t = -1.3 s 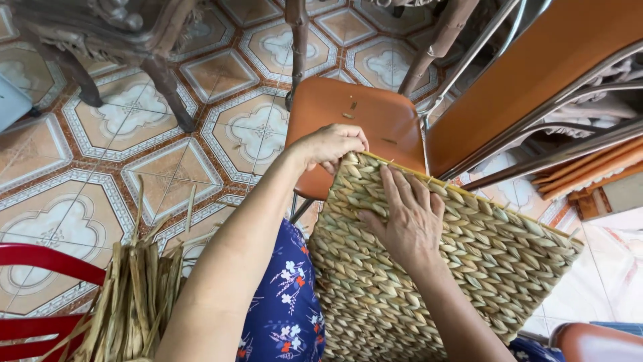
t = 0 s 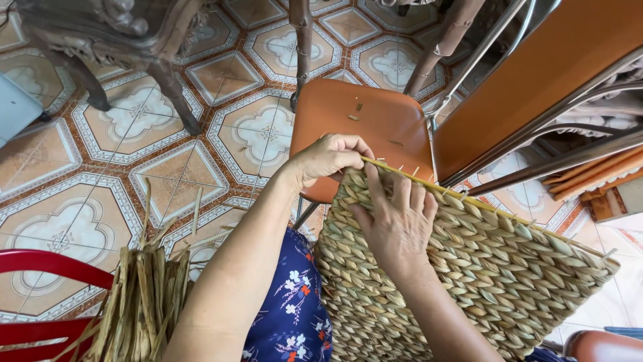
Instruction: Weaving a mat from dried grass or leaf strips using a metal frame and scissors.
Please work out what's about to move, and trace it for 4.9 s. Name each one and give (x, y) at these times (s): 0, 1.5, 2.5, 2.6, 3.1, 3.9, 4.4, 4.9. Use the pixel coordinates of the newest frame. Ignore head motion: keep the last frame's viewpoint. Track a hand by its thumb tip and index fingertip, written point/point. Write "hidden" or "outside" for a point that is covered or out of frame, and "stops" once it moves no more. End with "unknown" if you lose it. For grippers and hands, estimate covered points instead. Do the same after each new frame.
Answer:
woven grass mat on metal frame: (442, 287) (435, 286) (442, 300) (443, 298) (445, 305) (462, 316) stops
left hand: (363, 163)/(372, 161) (383, 171)/(382, 169) (489, 215)/(495, 199) (501, 221)/(500, 212) (503, 229)/(487, 216) (550, 241)/(563, 235) (548, 241)/(567, 238) (578, 243)/(586, 239)
right hand: (356, 206)/(372, 167) (399, 237)/(437, 199) (491, 263)/(525, 236) (485, 266)/(519, 237) (483, 265)/(521, 229) (541, 292)/(580, 268) (532, 288)/(572, 260) (588, 311)/(617, 295)

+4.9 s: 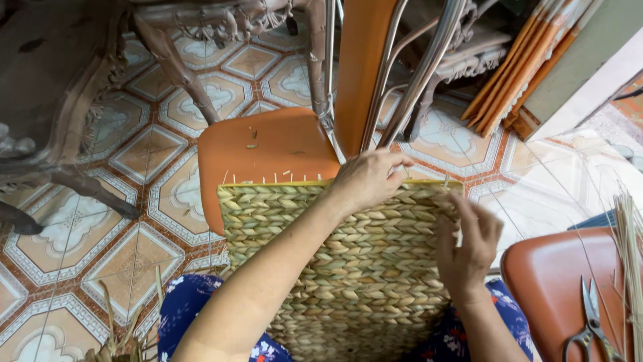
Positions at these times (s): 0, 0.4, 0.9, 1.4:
left hand: (400, 169)/(410, 163) (425, 173)/(440, 169) (419, 177)/(434, 173) (441, 160)/(439, 158)
right hand: (436, 221)/(442, 198) (425, 216)/(439, 186) (416, 203)/(438, 180) (453, 198)/(465, 184)

